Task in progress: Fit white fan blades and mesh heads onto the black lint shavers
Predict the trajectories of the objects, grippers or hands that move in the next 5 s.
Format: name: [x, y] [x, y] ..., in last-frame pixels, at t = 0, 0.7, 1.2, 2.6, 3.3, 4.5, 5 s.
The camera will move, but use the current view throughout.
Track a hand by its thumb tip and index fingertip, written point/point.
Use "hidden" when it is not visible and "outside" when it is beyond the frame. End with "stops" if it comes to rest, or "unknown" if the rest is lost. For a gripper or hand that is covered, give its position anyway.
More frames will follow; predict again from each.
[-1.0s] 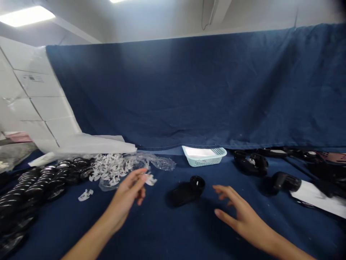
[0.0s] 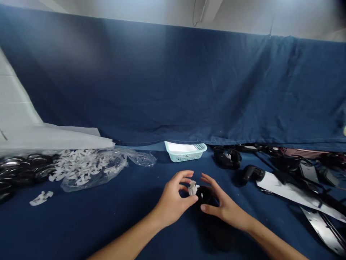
black lint shaver: [214, 217] [211, 213] [212, 212] [212, 213] [212, 213] stops
white fan blade: [193, 189] [185, 189] [193, 196] [196, 201] [193, 199] [194, 196] [195, 194]
left hand: [196, 198]/[195, 175] [186, 195]/[187, 182] [192, 205]/[196, 198] [197, 211]/[199, 201] [191, 208]/[199, 198] [193, 204]/[197, 197] [193, 203]/[198, 196]
right hand: [203, 205]/[203, 175] [205, 212]/[203, 180] [210, 218]/[204, 185] [206, 225]/[200, 194] [204, 225]/[199, 195] [202, 221]/[198, 198] [203, 219]/[197, 199]

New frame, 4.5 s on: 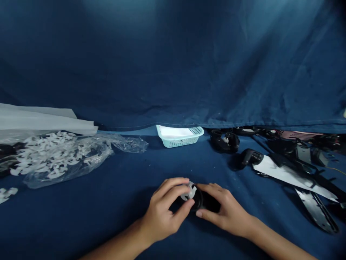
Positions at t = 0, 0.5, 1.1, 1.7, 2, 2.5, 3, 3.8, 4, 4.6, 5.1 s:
black lint shaver: [204, 201] [205, 203] [204, 204] [202, 205] [202, 204] [201, 205] [200, 206] [199, 210] stops
white fan blade: [189, 191] [189, 188] [184, 192] [184, 190] [187, 190] [186, 192] [185, 194] [184, 198] stops
left hand: [187, 200]/[192, 193] [187, 198]/[194, 191] [183, 202]/[190, 182] [181, 196]/[189, 187] [185, 197]/[191, 187] [180, 192]/[192, 194] [182, 190]/[187, 199] [179, 192]/[186, 200] [179, 191]/[184, 201] [177, 191]/[188, 200] [178, 194]/[186, 205]
right hand: [197, 215]/[193, 190] [198, 212]/[191, 191] [205, 199]/[200, 192] [198, 220]/[193, 195] [198, 219]/[193, 196] [198, 220]/[193, 195] [197, 220]/[191, 197] [198, 221]/[192, 199] stops

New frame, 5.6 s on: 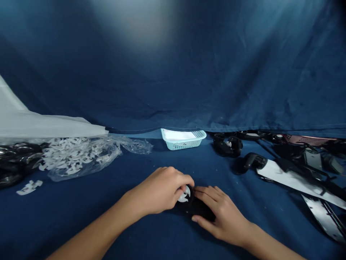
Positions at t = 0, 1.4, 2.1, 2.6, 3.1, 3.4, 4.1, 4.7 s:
left hand: [183, 189]/[194, 191] [181, 196]/[189, 205] [178, 192]/[191, 191] [171, 193]/[188, 204] [173, 189]/[188, 191] [174, 192]/[191, 198] [169, 189]/[187, 190] [166, 190]/[184, 197]

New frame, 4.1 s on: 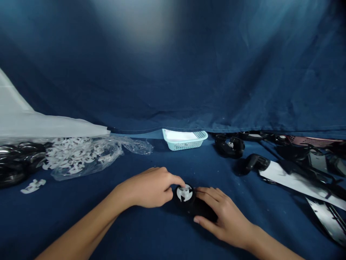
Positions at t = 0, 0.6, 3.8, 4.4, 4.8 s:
black-rimmed mesh head: hidden hidden [152, 175] [165, 183] [166, 191]
left hand: [170, 189]/[188, 191] [166, 191]/[185, 198] [157, 175]/[157, 171] [167, 184]/[166, 179] [171, 195]/[178, 184]
right hand: [197, 218]/[192, 197] [197, 219]/[192, 197] [194, 217]/[190, 196] [197, 215]/[193, 186] [200, 216]/[187, 187]

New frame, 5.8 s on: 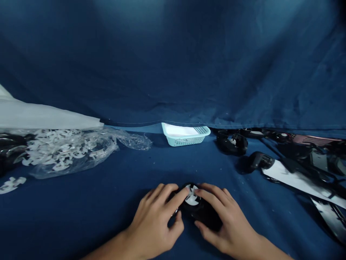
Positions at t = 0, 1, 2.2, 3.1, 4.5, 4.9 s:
black lint shaver: [204, 211] [204, 210] [204, 211] [205, 212] [225, 209] [226, 211]
black-rimmed mesh head: [172, 200] [174, 201] [191, 197] [192, 192] [194, 198] [204, 195]
left hand: [175, 212]/[191, 188] [173, 216]/[191, 201] [195, 204]/[200, 181] [197, 201]/[200, 183] [203, 219]/[202, 186] [200, 209]/[209, 183]
right hand: [203, 220]/[193, 192] [203, 221]/[195, 194] [203, 220]/[197, 191] [203, 221]/[198, 190] [233, 189]/[209, 186] [228, 197]/[210, 181]

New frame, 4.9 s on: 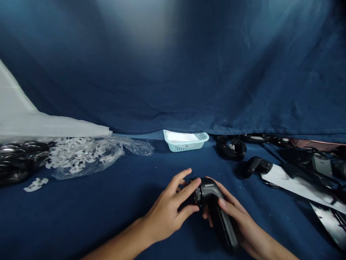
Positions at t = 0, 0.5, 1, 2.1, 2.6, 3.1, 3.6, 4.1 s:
black lint shaver: [218, 209] [215, 211] [209, 205] [213, 207] [207, 209] [206, 208] [214, 206] [212, 205]
black-rimmed mesh head: [197, 194] [198, 197] [191, 192] [194, 189] [186, 203] [188, 199] [195, 196] [194, 193]
left hand: [194, 207]/[202, 183] [198, 213]/[196, 179] [192, 193]/[197, 186] [200, 204]/[200, 175] [195, 189]/[195, 198] [196, 200]/[195, 190] [202, 209]/[196, 179] [201, 211]/[198, 177]
right hand: [218, 196]/[206, 183] [220, 207]/[208, 183] [213, 220]/[212, 195] [214, 213]/[212, 180] [214, 219]/[202, 231] [212, 220]/[204, 211] [215, 216]/[210, 184] [212, 214]/[210, 183]

